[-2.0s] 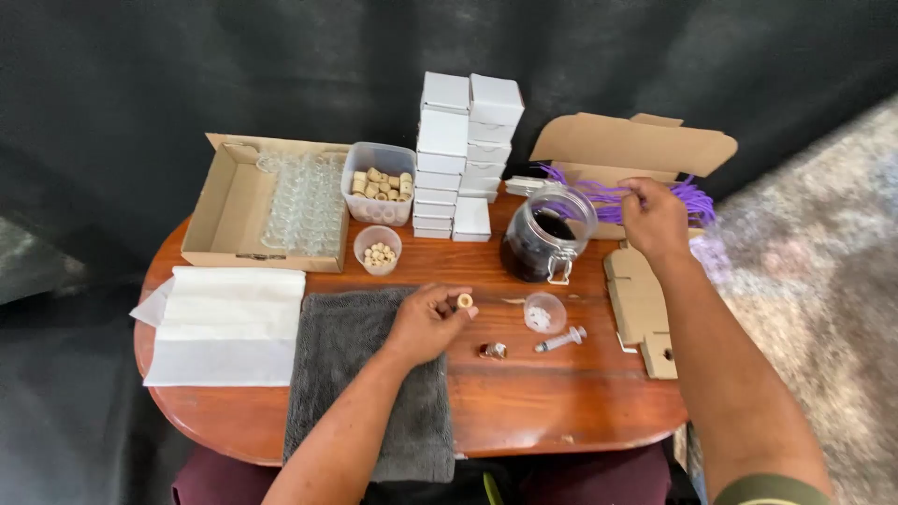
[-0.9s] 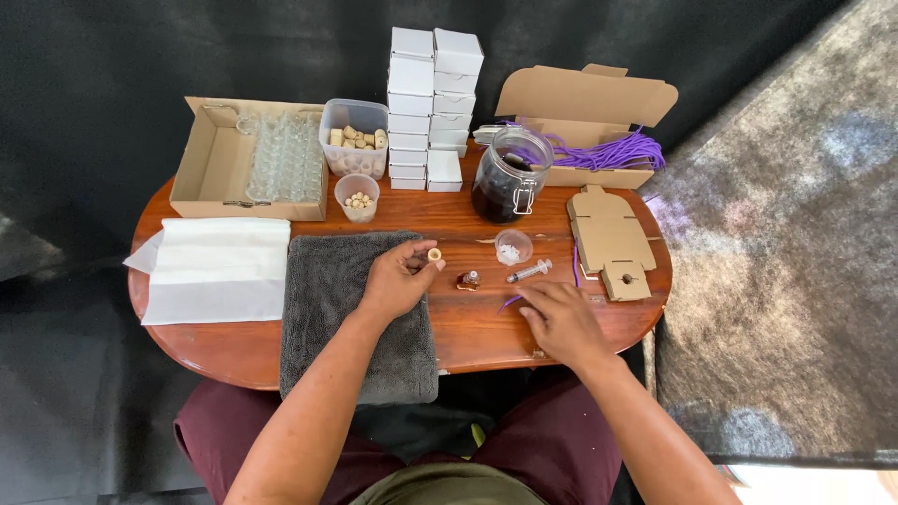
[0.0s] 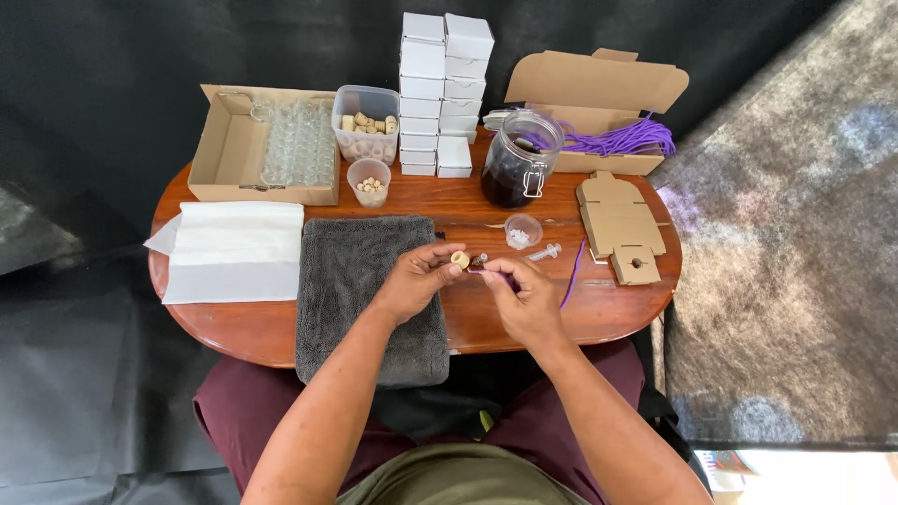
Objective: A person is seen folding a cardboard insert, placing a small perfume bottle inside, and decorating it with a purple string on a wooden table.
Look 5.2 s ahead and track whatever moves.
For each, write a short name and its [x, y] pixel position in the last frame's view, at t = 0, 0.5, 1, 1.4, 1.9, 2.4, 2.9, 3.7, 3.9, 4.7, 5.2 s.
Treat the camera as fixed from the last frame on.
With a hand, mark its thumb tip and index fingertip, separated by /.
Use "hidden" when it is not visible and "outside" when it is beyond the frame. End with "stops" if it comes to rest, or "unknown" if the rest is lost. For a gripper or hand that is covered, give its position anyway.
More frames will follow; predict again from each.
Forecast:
wooden bottle cap: [460, 260] [463, 266] [468, 273] [469, 272] [467, 272] [466, 272] [470, 277] [480, 279] [483, 281] stops
purple cord: [561, 302] [562, 326] [556, 328] [554, 328] [552, 328] [553, 328] [556, 331] [563, 331] stops
left hand: [463, 268]/[466, 246] [464, 276]/[469, 252] [472, 286]/[475, 259] [473, 285]/[475, 259] [470, 285]/[474, 262] [470, 285]/[472, 262] [480, 291]/[480, 264] [468, 282]/[472, 272] [471, 280]/[475, 275] [470, 278]/[467, 275] [474, 286]/[466, 290]
right hand: [487, 271]/[484, 266] [492, 268]/[489, 268] [484, 274]/[482, 273] [483, 274]/[481, 274] [483, 274]/[480, 272] [479, 277]/[474, 271] [480, 287]/[476, 266] stops

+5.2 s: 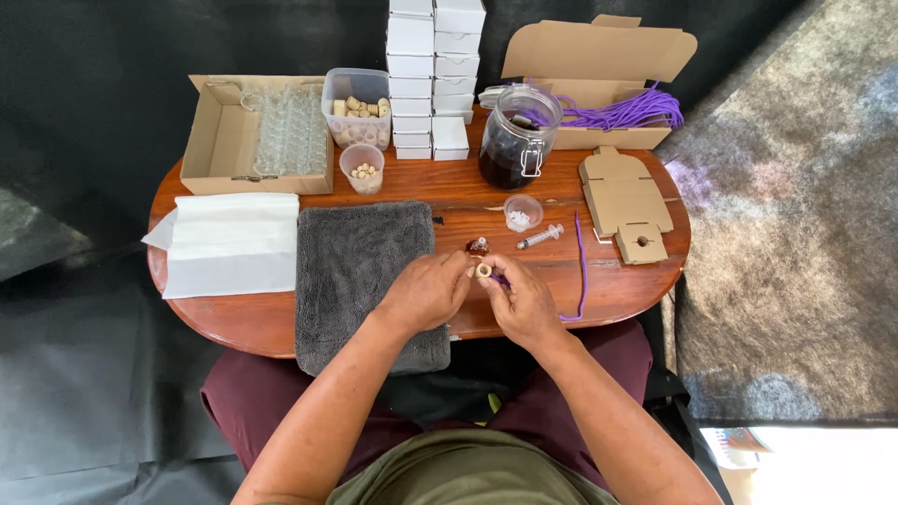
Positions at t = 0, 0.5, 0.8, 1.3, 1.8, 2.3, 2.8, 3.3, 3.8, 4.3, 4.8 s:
wooden bottle cap: [484, 269] [497, 273] [487, 281] [502, 277] [487, 269] [473, 262] [461, 255] [452, 265] [436, 264] [428, 274] [430, 283]
purple cord: [565, 318] [563, 301] [560, 298] [479, 275] [553, 262] [476, 253] [459, 279] [474, 280] [459, 284] [456, 267] [458, 273]
left hand: [471, 273]/[463, 277] [442, 263]/[445, 266] [482, 275]/[482, 279] [446, 276]/[449, 289] [481, 286]/[484, 259] [475, 264]/[473, 253] [459, 258]/[456, 230] [453, 268]/[458, 246] [435, 271]/[440, 251] [432, 282]/[426, 264] [431, 286]/[434, 269]
right hand: [482, 278]/[481, 261] [493, 280]/[496, 264] [484, 290]/[485, 272] [498, 287]/[495, 267] [490, 290]/[476, 271] [456, 304]/[468, 285] [459, 312]/[456, 302] [515, 288]/[505, 268] [507, 277]/[497, 259] [426, 299]/[426, 284] [452, 306]/[451, 297]

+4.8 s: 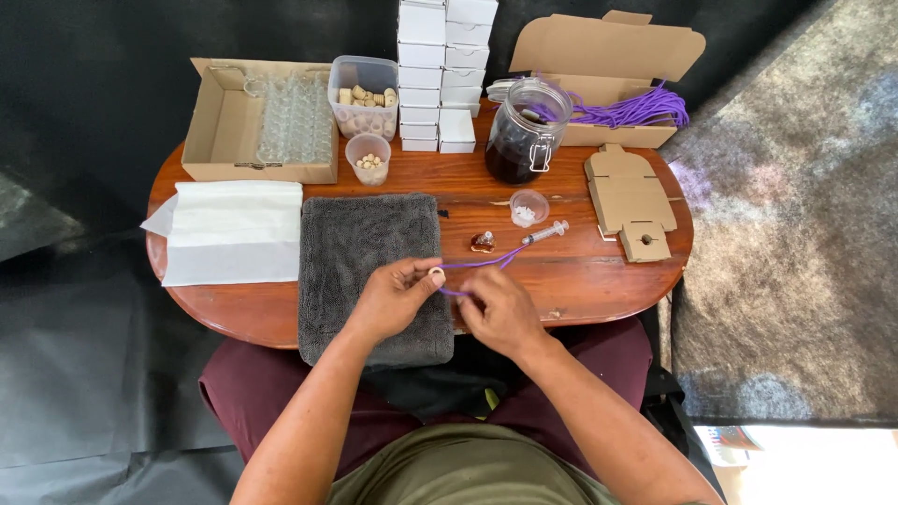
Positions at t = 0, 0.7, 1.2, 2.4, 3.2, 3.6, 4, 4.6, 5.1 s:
wooden bottle cap: [436, 275] [412, 260] [420, 260] stops
purple cord: [466, 265] [472, 270] [484, 261] [479, 273] [479, 274] [481, 274] [479, 272] [497, 285] [465, 264]
left hand: [439, 278]/[442, 261] [410, 262]/[414, 251] [422, 266]/[426, 253] [379, 175]/[371, 167] [375, 185]/[375, 176] [388, 185]/[369, 171] [411, 185]/[389, 178] [499, 294]/[495, 300] [471, 266]/[485, 271]
right hand: [459, 298]/[458, 289] [520, 281]/[508, 272] [547, 264]/[542, 250] [535, 271]/[526, 259] [534, 273]/[527, 262] [536, 274]/[529, 264] [537, 274]/[532, 264] [508, 286]/[501, 272] [465, 309]/[462, 297]

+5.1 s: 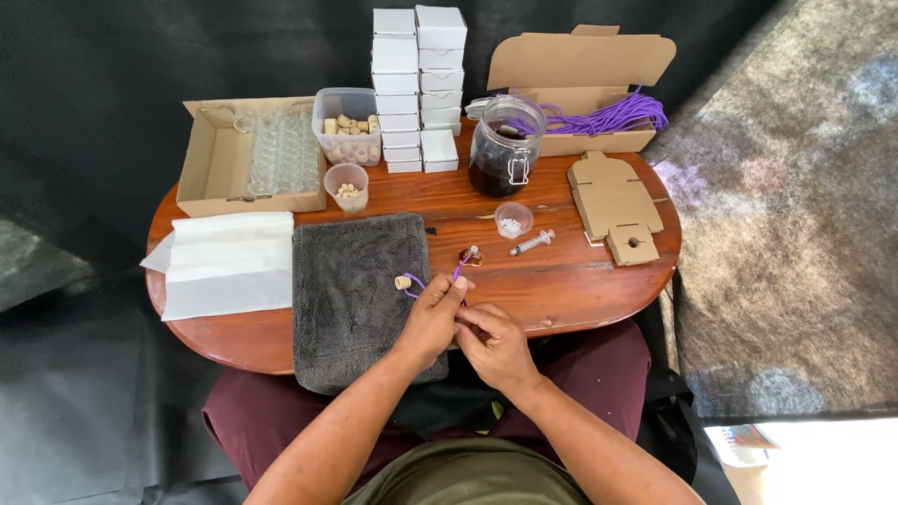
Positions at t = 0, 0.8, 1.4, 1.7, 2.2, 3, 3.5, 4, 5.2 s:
purple cord: [452, 279] [455, 281] [470, 278] [471, 279] [469, 282] [470, 280] [473, 289] [478, 300] [481, 299]
small wooden bead: hidden hidden [496, 272] [490, 275] [488, 276] [488, 276] [488, 284] [492, 295] [492, 295]
left hand: [458, 281]/[472, 285] [464, 285]/[476, 286] [474, 278]/[482, 277] [479, 281]/[484, 280] [478, 286]/[480, 284] [481, 286]/[483, 280] [480, 293]/[483, 291] [484, 307]/[485, 302] [493, 302]/[491, 290]
right hand: [452, 324]/[448, 312] [456, 323]/[455, 319] [494, 279]/[492, 261] [491, 279]/[486, 265] [488, 280]/[485, 265] [489, 280]/[486, 267] [488, 288]/[486, 273] [492, 301]/[490, 286] [496, 289]/[489, 287]

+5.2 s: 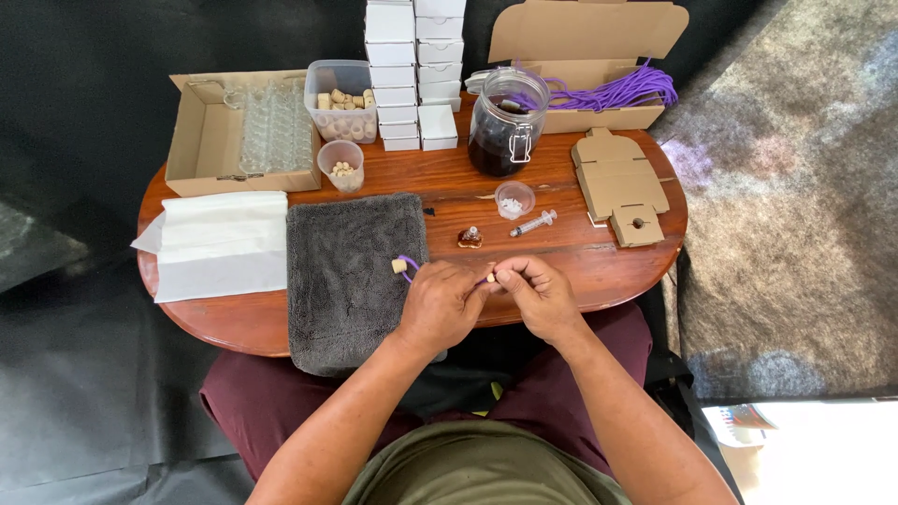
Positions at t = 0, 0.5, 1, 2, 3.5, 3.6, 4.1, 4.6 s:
wooden bottle cap: [398, 265] [398, 265] [398, 265] hidden hidden [457, 257] [459, 260] [460, 265]
purple cord: [480, 282] [488, 269] [489, 275] [489, 261] [495, 261] [494, 263] [506, 268] [505, 278]
small wooden bead: [491, 278] [477, 270] [482, 278] [477, 262] [471, 261] [470, 262] [477, 268] [475, 278]
left hand: [493, 285]/[490, 273] [480, 279]/[481, 264] [482, 288]/[474, 282] [478, 269]/[471, 266] [472, 272]/[474, 262] [472, 269]/[475, 258] [476, 286]/[471, 249] [475, 286]/[479, 246]
right hand: [496, 272]/[489, 270] [521, 262]/[517, 258] [491, 278]/[484, 266] [484, 265]/[476, 247] [475, 269]/[474, 246] [476, 268]/[472, 247] [481, 266]/[476, 263] [478, 281]/[475, 275]

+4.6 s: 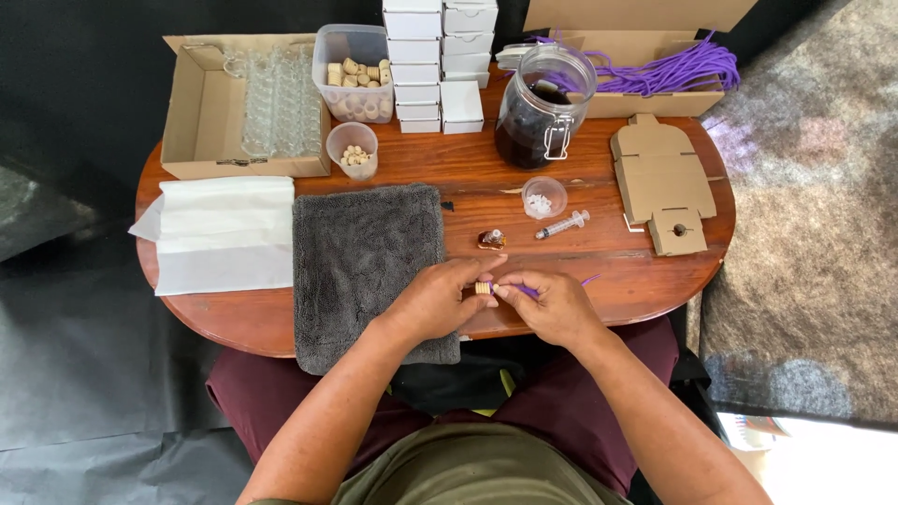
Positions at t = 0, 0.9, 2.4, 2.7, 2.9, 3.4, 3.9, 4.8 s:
wooden bottle cap: [483, 288] [506, 235] [493, 239] stops
purple cord: [529, 290] [543, 244] hidden [513, 232] [504, 232] [511, 237] [518, 238] [538, 284]
small wooden bead: [495, 288] [512, 230] [500, 232] [504, 230] stops
left hand: [496, 301]/[504, 256] [487, 261]/[485, 215] [490, 255]/[489, 236] [491, 258]/[490, 246] stops
right hand: [499, 292]/[496, 285] [511, 241]/[505, 221] [498, 244]/[499, 233] [497, 253]/[491, 226] [498, 243]/[493, 231] [505, 255]/[505, 242] [504, 252]/[503, 237] [500, 248]/[507, 242]

